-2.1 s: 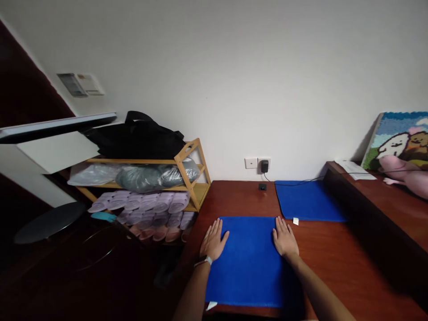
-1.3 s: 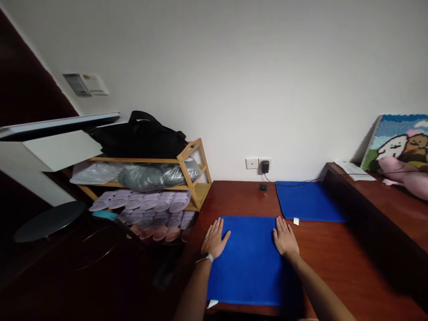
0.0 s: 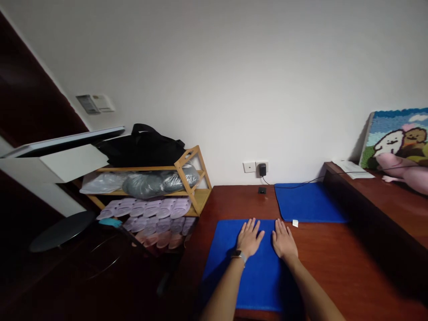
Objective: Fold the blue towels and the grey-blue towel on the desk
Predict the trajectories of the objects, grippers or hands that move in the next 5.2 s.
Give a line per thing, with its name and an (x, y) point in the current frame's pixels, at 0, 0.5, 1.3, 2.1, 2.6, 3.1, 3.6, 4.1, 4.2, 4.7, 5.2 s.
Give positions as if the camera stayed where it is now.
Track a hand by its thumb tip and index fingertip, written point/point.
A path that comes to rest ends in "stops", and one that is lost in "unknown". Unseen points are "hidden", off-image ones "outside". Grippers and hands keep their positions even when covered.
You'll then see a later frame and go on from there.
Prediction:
left hand: (262, 232)/(259, 221) (236, 228)/(231, 218) (273, 233)/(271, 221) (234, 227)/(230, 218) (234, 227)/(230, 217) (270, 236)/(268, 222) (224, 236)/(220, 224) (224, 237)/(220, 224) (224, 236)/(219, 224) (224, 236)/(219, 224) (258, 242)/(255, 227)
right hand: (274, 232)/(277, 221) (274, 232)/(277, 221) (275, 233)/(276, 221) (273, 232)/(277, 221) (274, 231)/(277, 221) (274, 232)/(276, 221) (273, 232)/(277, 221) (275, 236)/(280, 225) (275, 241)/(279, 230) (274, 244)/(278, 232) (274, 245)/(278, 232)

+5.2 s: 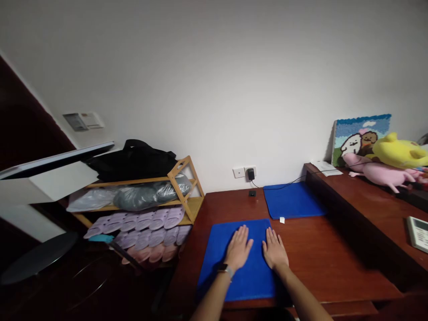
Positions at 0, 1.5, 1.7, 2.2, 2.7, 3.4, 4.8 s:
left hand: (249, 241)/(246, 228) (219, 249)/(213, 237) (248, 250)/(243, 234) (229, 262)/(225, 246) (219, 266)/(214, 249) (234, 259)/(229, 242) (217, 279)/(211, 258)
right hand: (264, 242)/(268, 230) (267, 253)/(270, 240) (267, 253)/(271, 240) (267, 253)/(271, 240) (268, 260)/(272, 246) (269, 267)/(272, 250) (270, 280)/(274, 260)

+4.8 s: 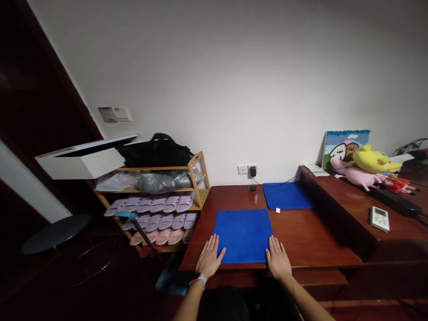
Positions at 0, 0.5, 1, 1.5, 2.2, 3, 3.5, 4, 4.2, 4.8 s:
left hand: (224, 249)/(218, 234) (238, 243)/(234, 229) (239, 248)/(234, 234) (218, 251)/(214, 237) (216, 250)/(214, 236) (227, 236)/(223, 227) (219, 239)/(215, 228) (219, 238)/(215, 227) (238, 232)/(235, 220) (224, 231)/(220, 222)
right hand: (266, 250)/(269, 238) (267, 249)/(270, 237) (267, 249)/(269, 237) (267, 247)/(270, 236) (266, 239)/(269, 229) (266, 239)/(269, 228) (263, 233)/(267, 224) stops

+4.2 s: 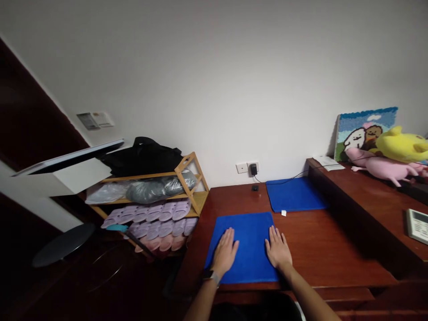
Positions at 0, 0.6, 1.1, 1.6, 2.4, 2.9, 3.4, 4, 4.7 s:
blue towel: (244, 245) (244, 245) (244, 245) (244, 245) (244, 245) (244, 245) (244, 245) (230, 259) outside
blue towel: (294, 194) (294, 194) (294, 194) (294, 194) (295, 198) (306, 235) (310, 243) stops
left hand: (238, 243)/(235, 229) (223, 242)/(218, 230) (220, 244)/(216, 231) (220, 245)/(216, 231) (218, 244)/(215, 231) (209, 245)/(207, 234) (199, 289)/(203, 273) (177, 304)/(186, 293) outside/(211, 318)
right hand: (266, 240)/(271, 228) (267, 240)/(271, 229) (265, 228)/(269, 219) (264, 224)/(268, 215) (283, 217)/(282, 209) (289, 268)/(288, 251) (271, 287)/(264, 267) unknown

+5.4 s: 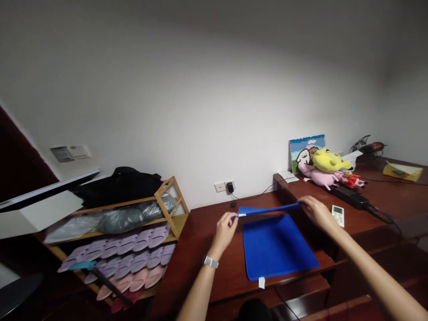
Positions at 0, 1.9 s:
blue towel: (267, 210) (278, 252)
left hand: (237, 219)/(239, 218) (253, 285)/(252, 285)

